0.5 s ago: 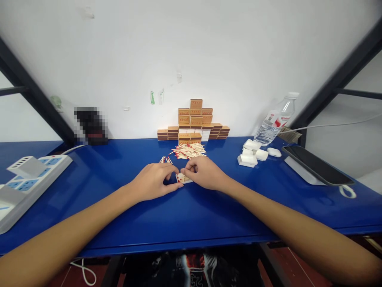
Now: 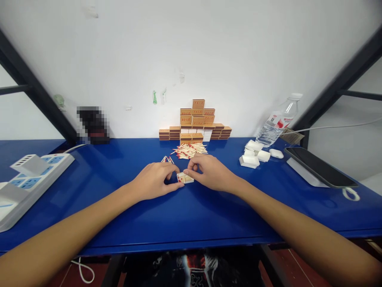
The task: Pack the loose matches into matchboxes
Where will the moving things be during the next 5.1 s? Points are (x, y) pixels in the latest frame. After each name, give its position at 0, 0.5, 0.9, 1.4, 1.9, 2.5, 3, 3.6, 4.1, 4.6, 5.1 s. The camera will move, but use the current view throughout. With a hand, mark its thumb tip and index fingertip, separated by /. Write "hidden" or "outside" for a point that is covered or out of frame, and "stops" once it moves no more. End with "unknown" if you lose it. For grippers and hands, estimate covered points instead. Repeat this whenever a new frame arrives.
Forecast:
red-tipped wooden match: hidden hidden hidden hidden hidden hidden hidden (193, 166) (194, 159) (195, 162) (203, 147)
right hand: (185, 171)/(191, 174) (184, 176)/(193, 180) (185, 179)/(188, 182) (195, 165)/(196, 167) (190, 178)/(190, 178) (186, 181)/(185, 182) (200, 155)/(202, 158) (196, 167)/(199, 169) (198, 160)/(198, 162) (199, 162)/(203, 165) (204, 154)/(205, 156)

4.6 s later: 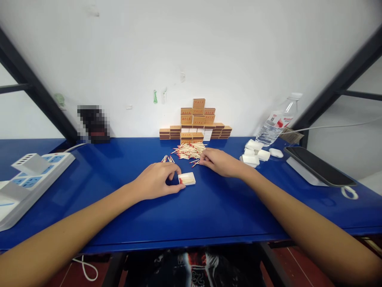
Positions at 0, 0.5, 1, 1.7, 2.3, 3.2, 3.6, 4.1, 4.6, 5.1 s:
white matchbox tray: (187, 179) (185, 176) (186, 177) (188, 178) (187, 178) (186, 177) (181, 172) (176, 182) (180, 177) (184, 176)
red-tipped wooden match: (195, 161) (203, 147) (188, 172) hidden hidden hidden hidden hidden hidden hidden
red-tipped wooden match: hidden (201, 165) (198, 165) (195, 165) (194, 163) (187, 173) hidden hidden hidden hidden
small bunch of red-tipped matches: (168, 159) (168, 159) (168, 159) (168, 159) (168, 159) hidden hidden (167, 159) (187, 167) (183, 173)
left hand: (183, 186)/(179, 179) (182, 183)/(178, 176) (183, 184)/(178, 177) (184, 186)/(180, 178) (183, 186)/(179, 177) (183, 184)/(178, 176) (176, 179)/(172, 173) (173, 190)/(167, 184) (178, 184)/(173, 179) (181, 183)/(175, 178)
right hand: (200, 161)/(203, 164) (205, 153)/(206, 155) (191, 170)/(192, 172) (200, 162)/(200, 165) (196, 161)/(197, 163) (190, 173)/(191, 176) (187, 164)/(189, 168) (168, 160)/(176, 163) (189, 167)/(194, 169) (186, 174)/(187, 173)

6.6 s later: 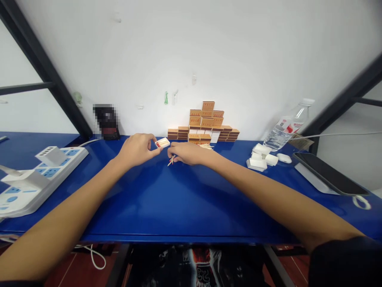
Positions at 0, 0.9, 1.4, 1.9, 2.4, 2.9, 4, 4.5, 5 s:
white matchbox tray: (163, 143) (195, 181) (193, 177) (193, 177) (192, 175) (192, 174) (191, 174) (192, 173) (194, 169)
few red-tipped matches: (171, 161) (206, 169) (206, 167) (201, 173) hidden hidden hidden hidden hidden
red-tipped wooden match: hidden hidden hidden hidden hidden hidden (202, 164) (199, 164) (194, 161)
left hand: (161, 150)/(156, 147) (192, 188)/(189, 182) (190, 184)/(187, 178) (190, 182)/(186, 176) (187, 181)/(185, 175) (188, 180)/(186, 174) (188, 179)/(185, 173) (188, 179)/(186, 173) (191, 176)/(187, 169)
right hand: (176, 160)/(172, 160) (213, 169)/(213, 169) (209, 165)/(211, 167) (200, 172)/(200, 174) (205, 182)/(208, 183) (198, 159)/(197, 161) (203, 164)/(204, 166) (197, 158)/(197, 160) (194, 157)/(195, 159)

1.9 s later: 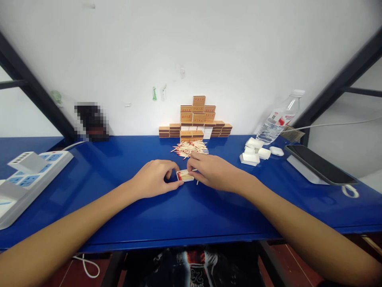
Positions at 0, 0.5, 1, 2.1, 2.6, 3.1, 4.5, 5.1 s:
white matchbox tray: (186, 176) (184, 174) (184, 173) (183, 173) (184, 172) (186, 168) (188, 177) (183, 171)
red-tipped wooden match: hidden hidden hidden (194, 162) (191, 162) (184, 160) hidden hidden
left hand: (182, 182)/(178, 176) (179, 181)/(177, 174) (180, 180)/(178, 173) (180, 179)/(177, 173) (180, 179)/(178, 172) (182, 175)/(178, 168) (182, 183)/(181, 174) (180, 177)/(177, 172)
right hand: (192, 171)/(192, 173) (197, 180)/(201, 182) (188, 158)/(189, 159) (195, 162)/(196, 164) (188, 157)/(188, 158) (184, 156)/(187, 158) (187, 158)/(186, 160) (189, 158)/(191, 160)

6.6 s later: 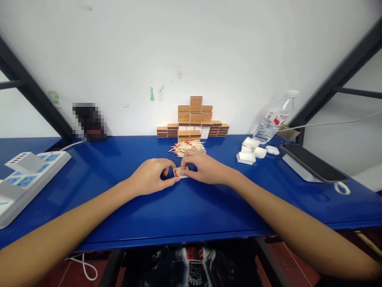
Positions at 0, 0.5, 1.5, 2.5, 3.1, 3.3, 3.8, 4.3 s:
left hand: (178, 179)/(175, 174) (179, 179)/(174, 174) (177, 177)/(175, 171) (178, 178)/(176, 172) (179, 183)/(176, 175) (179, 183)/(177, 175) (179, 180)/(175, 173) (172, 169)/(171, 168)
right hand: (181, 172)/(184, 173) (183, 170)/(182, 172) (191, 158)/(195, 160) (185, 170)/(185, 171) (196, 157)/(203, 158) (196, 159)/(200, 160) (184, 168)/(188, 170) (183, 159)/(187, 162)

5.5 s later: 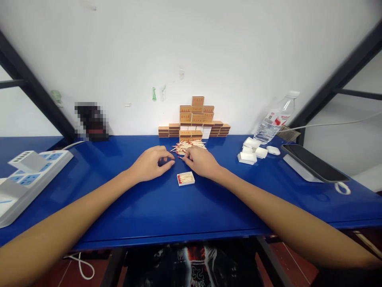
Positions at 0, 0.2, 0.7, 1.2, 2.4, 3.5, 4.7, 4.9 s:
red-tipped wooden match: (181, 159) (182, 161) (186, 174) (185, 174) hidden hidden hidden hidden
red-tipped wooden match: hidden hidden hidden hidden (204, 160) (185, 172) stops
left hand: (175, 163)/(176, 162) (179, 176)/(177, 168) (182, 187)/(180, 175) (183, 185)/(178, 178) (182, 183)/(178, 175) (182, 181)/(175, 176) (182, 182)/(177, 176) (182, 182)/(178, 175)
right hand: (184, 158)/(187, 161) (186, 159)/(189, 162) (190, 172)/(193, 175) (186, 174)/(190, 177) (211, 159)/(212, 161) (190, 173)/(190, 176) (188, 171)/(191, 174) (189, 175)/(191, 177)

